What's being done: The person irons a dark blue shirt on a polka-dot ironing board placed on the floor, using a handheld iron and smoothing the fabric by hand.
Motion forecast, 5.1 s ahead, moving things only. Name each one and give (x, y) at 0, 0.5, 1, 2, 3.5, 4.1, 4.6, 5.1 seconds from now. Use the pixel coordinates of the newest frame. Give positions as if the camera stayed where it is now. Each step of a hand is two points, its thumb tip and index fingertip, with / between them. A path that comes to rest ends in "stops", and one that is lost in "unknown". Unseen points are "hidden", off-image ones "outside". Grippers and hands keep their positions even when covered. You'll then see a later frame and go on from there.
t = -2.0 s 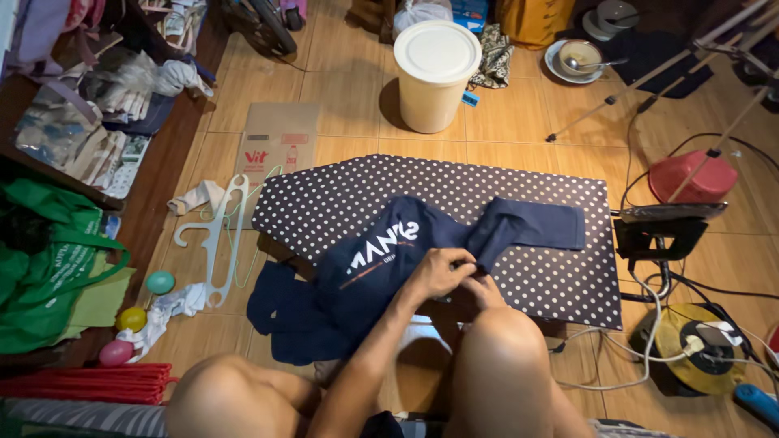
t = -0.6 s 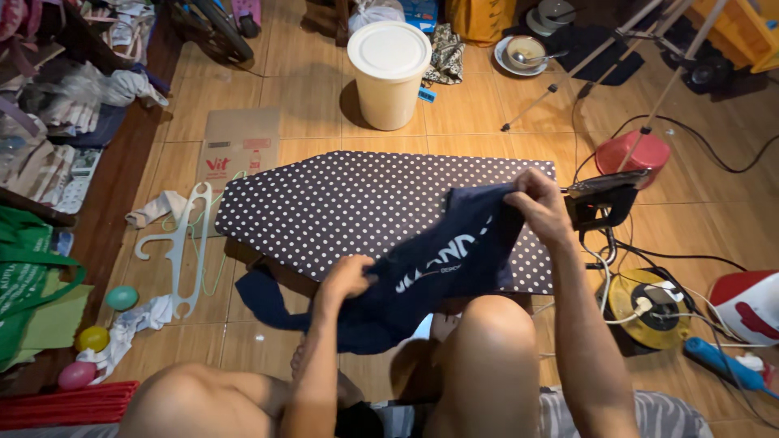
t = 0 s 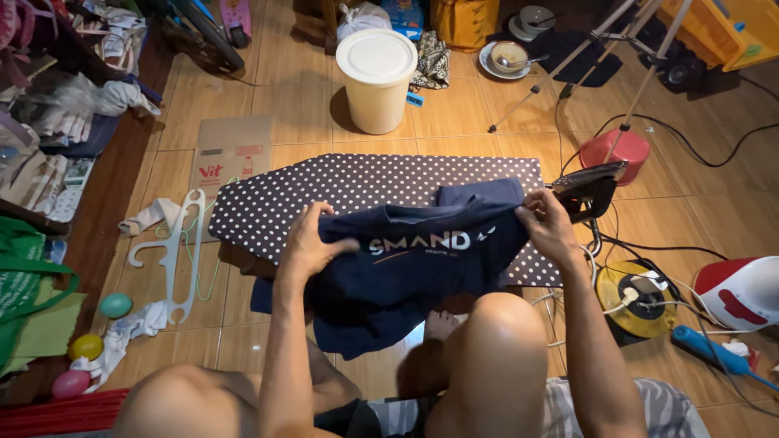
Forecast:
dark blue long-sleeved SMANDAS shirt: (411, 270) (415, 274) (419, 276) (421, 279) (412, 315) (412, 351) (403, 279) (395, 248)
left hand: (353, 245)/(328, 214) (343, 245)/(332, 248) (369, 238)/(364, 231) (362, 238)/(357, 233) (297, 260)/(296, 243) (377, 301)/(383, 295) (318, 214)/(320, 213) (316, 171)/(324, 168)
right hand: (517, 212)/(523, 204) (515, 221)/(523, 217) (525, 247)/(526, 235) (541, 247)/(542, 237) (569, 293)/(571, 284) (553, 410)/(526, 387) (510, 229)/(510, 226) (487, 188)/(490, 185)

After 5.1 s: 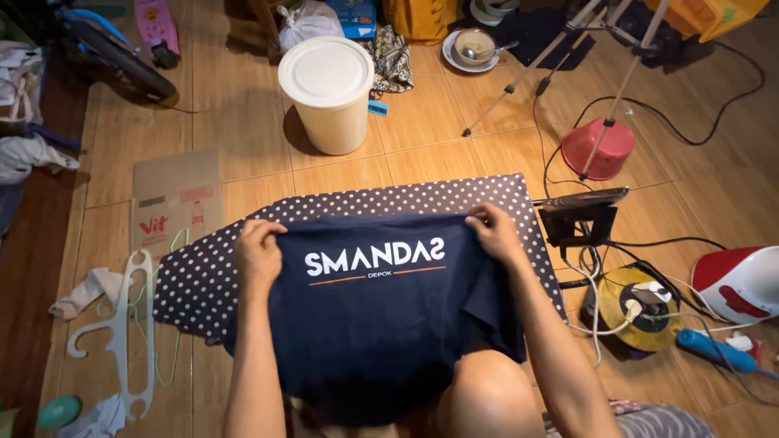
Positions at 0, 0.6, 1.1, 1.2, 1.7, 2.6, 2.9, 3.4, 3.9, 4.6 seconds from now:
black corded clothes iron: (579, 217) (579, 217) (579, 217) (579, 217) (579, 217) (579, 217) (579, 217) (579, 217) (579, 217) (506, 199)
left hand: (273, 234)/(282, 230) (413, 236)/(417, 220) (423, 228)/(426, 204) (433, 233)/(438, 210) (428, 234)/(422, 212) (417, 206)/(416, 206) (417, 202)/(414, 198) (428, 234)/(418, 200) (423, 236)/(416, 201) (406, 217)/(408, 201)
right hand: (469, 219)/(472, 213) (473, 219)/(474, 215) (481, 230)/(483, 225) (483, 230)/(487, 224) (491, 232)/(492, 227) (466, 222)/(464, 216) (466, 221)/(465, 215) (468, 228)/(468, 217) (533, 237)/(546, 240) (496, 209)/(521, 198)

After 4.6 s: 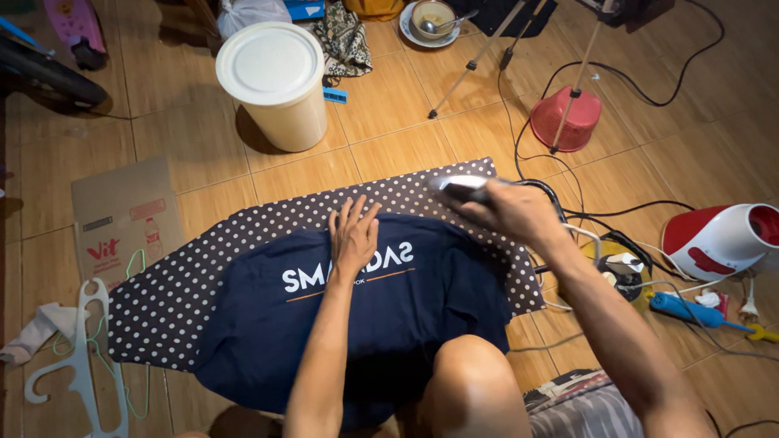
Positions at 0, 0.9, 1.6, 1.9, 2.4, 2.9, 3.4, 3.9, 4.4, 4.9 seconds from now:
black corded clothes iron: (477, 197) (424, 213) (435, 212) (401, 216) (426, 208) (438, 205) (396, 218) (459, 208) (427, 209) (446, 174)
left hand: (376, 222)/(377, 204) (354, 218)/(338, 193) (345, 215)/(336, 193) (344, 212)/(336, 192) (340, 211)/(334, 192) (338, 211)/(334, 193) (336, 211)/(333, 194) (337, 210)/(334, 194) (336, 214)/(333, 197) (257, 243)/(255, 238)
right hand: (468, 209)/(493, 195) (405, 213)/(429, 201) (417, 219)/(436, 201) (386, 223)/(403, 203) (411, 215)/(427, 198) (423, 213)/(442, 197) (380, 225)/(397, 206) (448, 205)/(471, 195) (414, 206)/(434, 195) (450, 167)/(471, 159)

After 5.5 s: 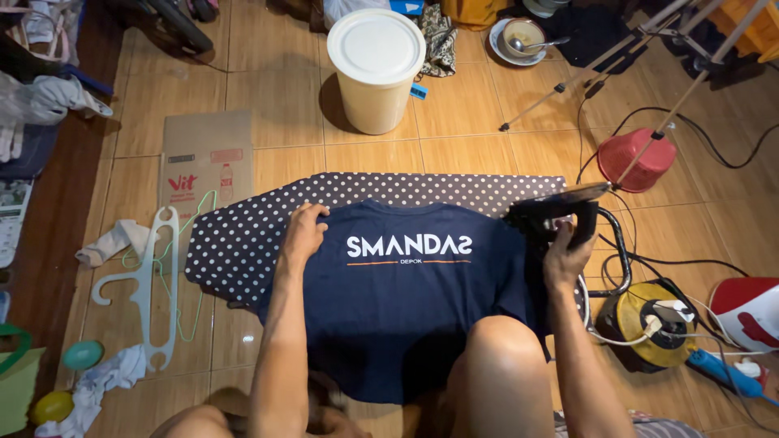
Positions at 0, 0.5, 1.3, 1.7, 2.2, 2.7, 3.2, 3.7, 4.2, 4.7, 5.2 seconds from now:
left hand: (325, 225)/(325, 212) (323, 223)/(319, 213) (321, 222)/(317, 216) (323, 229)/(323, 221) (330, 240)/(330, 231) (330, 238)/(324, 231) (317, 220)/(310, 226) (361, 227)/(355, 219) (348, 243)/(336, 222) (356, 241)/(344, 218) (361, 240)/(347, 215)
right hand: (565, 224)/(574, 221) (448, 225)/(452, 219) (375, 214)/(370, 199) (383, 218)/(371, 205) (375, 225)/(374, 215) (375, 223)/(376, 217) (364, 213)/(369, 205) (361, 213)/(368, 206) (363, 214)/(371, 207) (369, 211)/(375, 208) (426, 224)/(426, 205)

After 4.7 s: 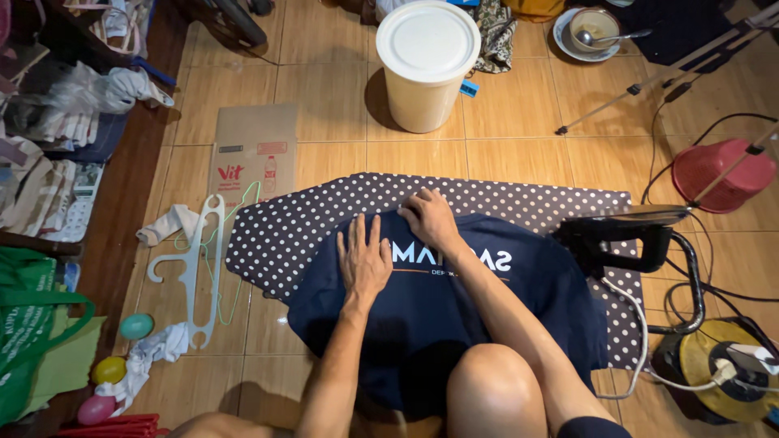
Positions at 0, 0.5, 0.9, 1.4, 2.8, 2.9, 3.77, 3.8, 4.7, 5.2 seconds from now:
black corded clothes iron: (622, 241) (622, 241) (622, 241) (622, 241) (434, 204) (434, 205) (389, 209) (385, 208) (386, 200) (393, 191)
left hand: (386, 241)/(375, 217) (391, 241)/(379, 214) (389, 242)/(376, 215) (382, 236)/(372, 213) (346, 215)/(340, 211) (346, 215)/(340, 213) (339, 215)/(332, 214) (339, 215)/(331, 214) (338, 222)/(323, 225) (337, 221)/(323, 225)
right hand: (401, 212)/(408, 209) (460, 229)/(461, 209) (472, 229)/(477, 202) (614, 252)/(638, 250) (423, 202)/(449, 185) (426, 198)/(447, 184) (383, 216)/(408, 195) (380, 215)/(404, 194) (381, 193)/(402, 183) (382, 188)/(410, 180)

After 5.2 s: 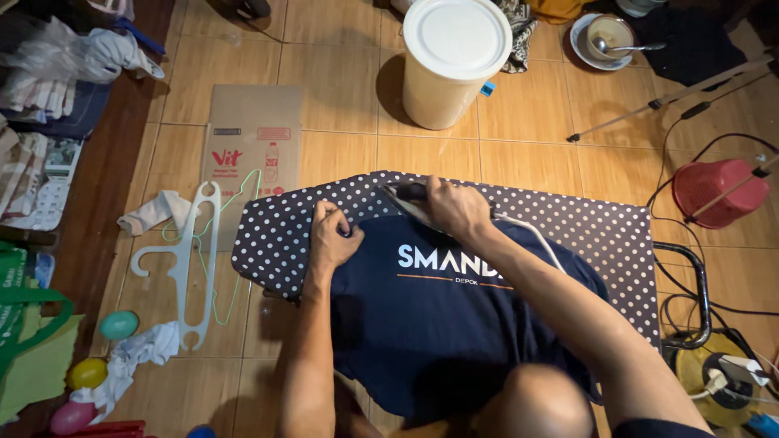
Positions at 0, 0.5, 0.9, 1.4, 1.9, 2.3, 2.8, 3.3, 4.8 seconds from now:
dark blue long-sleeved SMANDAS shirt: (460, 314) (460, 313) (459, 313) (460, 310) (456, 311) (457, 312) (452, 317) (455, 311) (489, 323)
black corded clothes iron: (431, 204) (479, 202) (400, 211) (395, 205) (401, 187) (471, 179) (686, 225) (741, 258) (775, 297)
left hand: (356, 227)/(342, 231) (355, 227)/(343, 231) (357, 227)/(342, 231) (358, 226)/(341, 229) (356, 226)/(340, 231) (353, 226)/(340, 230) (381, 217)/(369, 214) (473, 234)/(464, 208) (526, 203)/(515, 199)
right hand: (411, 197)/(438, 190) (467, 193)/(490, 181) (381, 204)/(404, 193) (379, 200)/(403, 187) (382, 176)/(410, 168) (455, 170)/(478, 165) (697, 230)/(715, 233) (739, 266)/(751, 277) (712, 221)/(760, 196)

